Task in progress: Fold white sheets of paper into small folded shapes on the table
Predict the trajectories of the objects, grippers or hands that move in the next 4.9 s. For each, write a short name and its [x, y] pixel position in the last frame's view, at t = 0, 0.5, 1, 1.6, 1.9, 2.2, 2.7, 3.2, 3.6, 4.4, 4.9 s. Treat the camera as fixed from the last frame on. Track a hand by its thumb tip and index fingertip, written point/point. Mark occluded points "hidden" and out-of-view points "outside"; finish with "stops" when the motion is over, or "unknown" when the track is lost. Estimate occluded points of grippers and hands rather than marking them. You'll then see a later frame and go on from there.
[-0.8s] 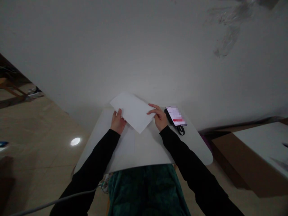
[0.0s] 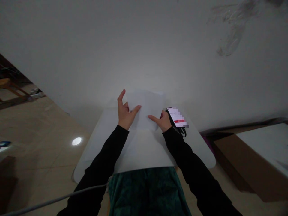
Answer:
white sheet of paper: [145, 111] [146, 112] [145, 111] [146, 112] [144, 112] [144, 112] [142, 112] [142, 112] [143, 111] [139, 113] [142, 114]
left hand: [141, 106]/[126, 92] [143, 111]/[138, 106] [139, 111]/[137, 106] [140, 111]/[138, 107] [140, 112]/[138, 108] [140, 113]/[138, 110] [135, 109]/[135, 104] [138, 112]/[137, 109] [139, 115]/[138, 111] [136, 113]/[135, 108] [137, 114]/[135, 110]
right hand: [149, 116]/[151, 111] [147, 117]/[150, 112] [146, 116]/[149, 113] [146, 117]/[148, 115] [146, 117]/[148, 115] [145, 117]/[148, 116] [144, 118]/[147, 116] [143, 117]/[145, 115] [143, 118]/[146, 115] [149, 115]/[151, 113] [152, 113]/[154, 111]

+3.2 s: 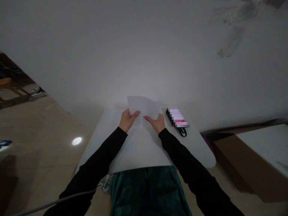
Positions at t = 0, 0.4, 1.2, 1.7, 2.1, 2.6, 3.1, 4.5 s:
white sheet of paper: [144, 111] [144, 111] [140, 112] [143, 114] [144, 114] [145, 115] [146, 117] [136, 108]
left hand: [139, 111]/[138, 109] [140, 114]/[139, 110] [137, 112]/[136, 108] [138, 114]/[136, 109] [138, 115]/[137, 110] [140, 116]/[139, 110] [141, 117]/[141, 111] [131, 110]/[128, 104]
right hand: [144, 116]/[146, 115] [144, 117]/[147, 115] [150, 114]/[152, 113] [153, 113]/[155, 110] [155, 112]/[157, 107] [158, 110]/[160, 104] [162, 106]/[163, 104] [146, 116]/[146, 120]

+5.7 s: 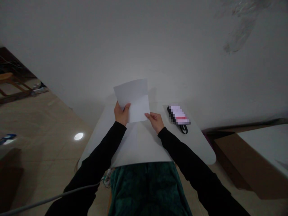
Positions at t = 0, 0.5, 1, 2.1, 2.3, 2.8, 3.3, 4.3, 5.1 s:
white sheet of paper: [134, 101] [144, 111] [141, 107] [138, 103] [140, 102] [139, 106] [138, 106] [147, 106] [147, 108]
left hand: [130, 103]/[124, 98] [143, 115]/[148, 112] [129, 108]/[133, 108] [132, 108]/[132, 107] [133, 109]/[134, 109] [129, 106]/[131, 109] [128, 106]/[130, 107] [133, 108]/[134, 106] [132, 112]/[135, 112]
right hand: [146, 113]/[147, 120] [149, 114]/[145, 111] [153, 112]/[149, 110] [153, 110]/[152, 112] [154, 109]/[154, 110] [152, 112]/[153, 113] [151, 113]/[151, 113] [156, 108]/[155, 106] [157, 107]/[155, 108]

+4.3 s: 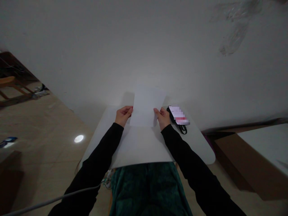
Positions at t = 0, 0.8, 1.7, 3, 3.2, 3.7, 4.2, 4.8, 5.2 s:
white sheet of paper: [146, 107] [146, 109] [147, 110] [138, 109] [131, 107] [143, 99] [143, 98] [139, 107] [137, 107]
left hand: [133, 109]/[134, 108] [132, 113]/[135, 114] [136, 117]/[140, 113] [135, 110]/[135, 112] [128, 107]/[129, 111] [132, 108]/[132, 108] [128, 108]/[128, 106] [133, 110]/[134, 107] [131, 109]/[131, 106]
right hand: [155, 109]/[154, 107] [156, 108]/[155, 109] [157, 108]/[156, 108] [155, 111]/[152, 109] [142, 123]/[148, 108] [154, 110]/[155, 108] [161, 107]/[159, 106] [145, 120]/[145, 120] [147, 117]/[145, 120]

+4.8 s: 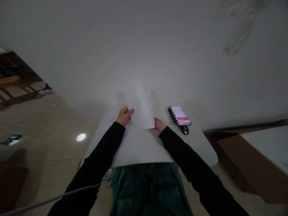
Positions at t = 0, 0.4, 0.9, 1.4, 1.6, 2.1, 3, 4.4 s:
white sheet of paper: [140, 107] [138, 106] [141, 112] [141, 115] [141, 115] [143, 118] [143, 110] [147, 110]
left hand: [134, 110]/[135, 107] [132, 108]/[132, 106] [137, 114]/[135, 107] [138, 112]/[132, 102] [139, 112]/[133, 102] [137, 111]/[132, 103] [139, 113]/[142, 113] [143, 114]/[144, 113]
right hand: [146, 120]/[146, 119] [148, 116]/[146, 119] [148, 116]/[150, 111] [147, 116]/[146, 114] [151, 110]/[150, 114] [157, 107]/[155, 109] [149, 115]/[146, 114] [153, 113]/[150, 112]

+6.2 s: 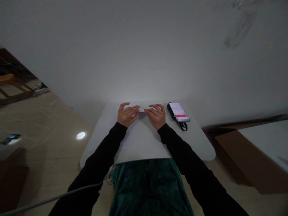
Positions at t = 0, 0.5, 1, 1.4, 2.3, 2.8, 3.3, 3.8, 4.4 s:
white sheet of paper: [142, 109] [140, 104] [142, 108] [141, 110] [141, 107] [144, 102] [143, 104] [141, 106] [142, 108]
left hand: [138, 112]/[139, 113] [114, 104]/[115, 102] [139, 112]/[141, 111] [138, 113]/[139, 112] [113, 104]/[114, 103] [130, 106]/[128, 101] [132, 109]/[132, 107] [132, 111]/[134, 104] [134, 113]/[136, 108]
right hand: [146, 112]/[144, 112] [157, 106]/[154, 106] [147, 111]/[144, 109] [146, 112]/[142, 112] [157, 106]/[154, 106] [160, 102]/[160, 102] [157, 103]/[158, 103] [157, 104]/[157, 104] [155, 105]/[155, 105]

